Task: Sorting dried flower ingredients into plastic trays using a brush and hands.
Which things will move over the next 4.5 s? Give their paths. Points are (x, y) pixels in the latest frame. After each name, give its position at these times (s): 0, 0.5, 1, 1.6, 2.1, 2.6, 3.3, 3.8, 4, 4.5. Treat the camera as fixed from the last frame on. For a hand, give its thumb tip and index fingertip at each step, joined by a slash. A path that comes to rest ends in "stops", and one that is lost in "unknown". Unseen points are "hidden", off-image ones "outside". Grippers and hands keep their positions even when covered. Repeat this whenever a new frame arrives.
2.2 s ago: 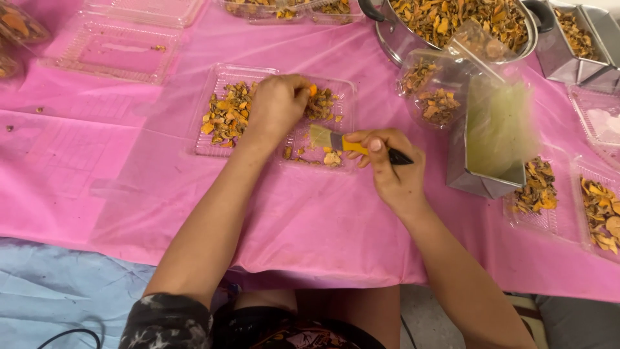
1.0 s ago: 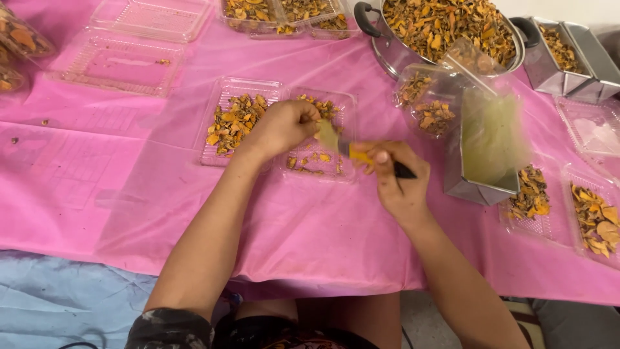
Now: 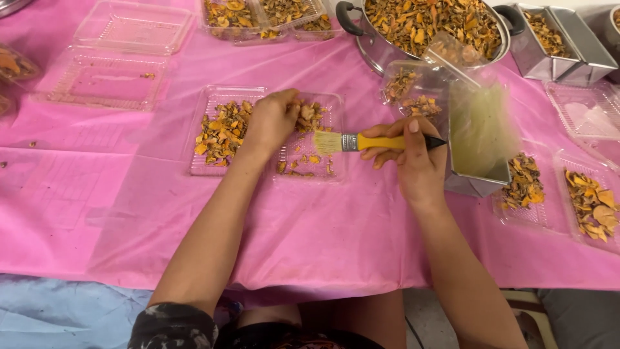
yellow-handled paintbrush: (376, 142) (383, 136) (379, 130) (378, 138) (336, 161) (329, 152) (317, 160) (335, 164) (338, 155) (307, 151)
small orange dried chip: (314, 159) (314, 142) (314, 123) hidden hidden hidden hidden hidden hidden hidden
left hand: (300, 110)/(302, 101) (312, 157)/(311, 159) (310, 125)/(313, 121) (295, 162)/(296, 147) (289, 158)/(300, 156) (273, 135)/(277, 136) (272, 136)/(276, 134) (278, 142)/(276, 137) stops
right hand: (418, 118)/(393, 133) (419, 115)/(396, 129) (421, 126)/(395, 131) (404, 119)/(385, 134) (338, 158)/(332, 163) (342, 145)/(330, 151) (323, 156)/(320, 147) (346, 147)/(345, 137) (345, 141)/(350, 131) (304, 141)/(299, 129)

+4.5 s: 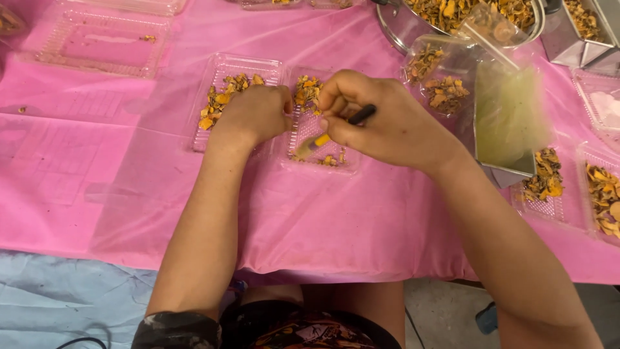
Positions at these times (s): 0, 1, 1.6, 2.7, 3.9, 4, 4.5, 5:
yellow-handled paintbrush: (331, 135) (311, 119) (339, 128) (409, 105) (455, 117) (459, 116) (456, 119) (434, 136)
open clear clamshell tray of dried pieces: (282, 112) (283, 119) (284, 119) (297, 127) stops
left hand: (292, 123)/(287, 116) (293, 108)/(280, 105) (291, 109)/(282, 109) (338, 169)/(354, 153) (360, 130)/(367, 124) (355, 125)/(367, 116) (336, 154)/(331, 156) (354, 112)/(360, 116)
right hand: (328, 123)/(324, 110) (294, 117)/(303, 122) (326, 104)/(334, 116) (460, 60)/(430, 95) (565, 103)/(483, 107) (553, 97)/(488, 106) (551, 104)/(489, 113) (528, 105)/(464, 130)

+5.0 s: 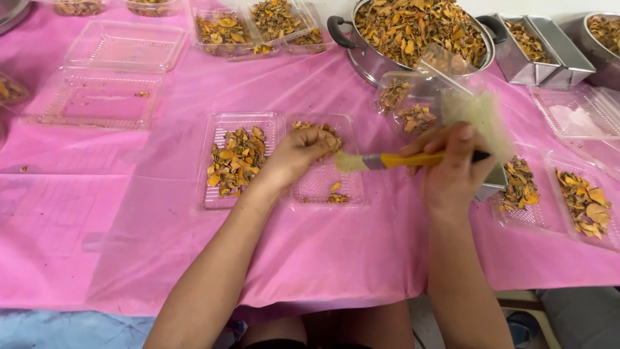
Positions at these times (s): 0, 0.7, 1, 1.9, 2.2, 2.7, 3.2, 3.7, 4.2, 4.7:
yellow-handled paintbrush: (405, 160) (417, 148) (416, 142) (398, 147) (397, 147) (409, 134) (387, 161) (404, 132) (381, 140) (372, 128)
yellow-orange dried flake: (335, 187) (335, 187) (335, 187) hidden hidden hidden (320, 122) hidden hidden hidden
left hand: (334, 144)/(340, 146) (333, 131)/(333, 128) (336, 134)/(334, 132) (338, 195)/(328, 182) (341, 200)/(331, 189) (330, 144)/(335, 143) (317, 121)/(324, 111) (339, 135)/(336, 126) (316, 207)/(321, 183) (315, 204)/(317, 197)
right hand: (478, 127)/(431, 152) (474, 114)/(437, 141) (447, 108)/(425, 137) (425, 113)/(409, 141) (423, 111)/(408, 139) (487, 121)/(443, 136) (418, 121)/(400, 152) (454, 104)/(427, 124) (417, 112)/(393, 131) (370, 150)/(371, 136)

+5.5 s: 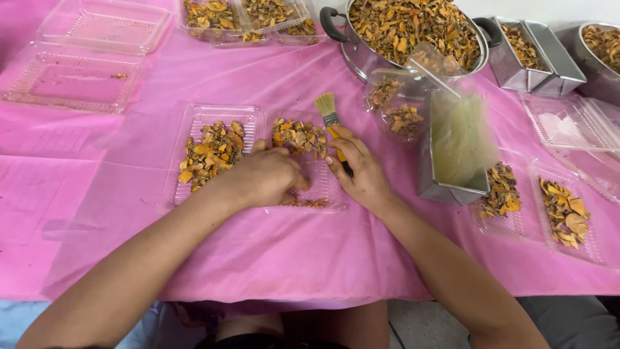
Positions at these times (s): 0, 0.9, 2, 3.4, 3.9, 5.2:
yellow-handled paintbrush: (334, 133) (334, 135) (330, 135) (347, 155) (357, 142) (338, 140)
left hand: (294, 202)/(301, 193) (312, 208)/(328, 195) (317, 210)/(325, 208) (283, 122)/(280, 122) (295, 143)/(297, 129) (321, 177)/(319, 169)
right hand: (328, 158)/(329, 145) (326, 159)/(327, 146) (324, 160)/(324, 148) (354, 171)/(350, 170) (358, 152)/(356, 151) (335, 155)/(335, 150)

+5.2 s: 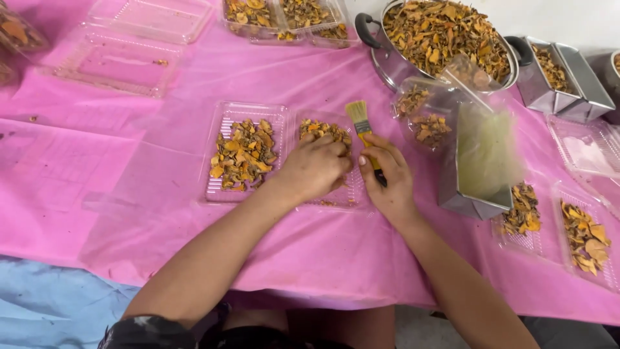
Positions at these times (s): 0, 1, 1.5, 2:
yellow-handled paintbrush: (367, 142) (365, 143) (343, 165) (385, 169)
left hand: (343, 178)/(341, 169) (347, 181)/(342, 181) (309, 124)/(316, 123) (317, 120)/(321, 116)
right hand: (363, 156)/(362, 151) (358, 158)/(360, 152) (345, 186)/(345, 183) (400, 170)/(395, 177)

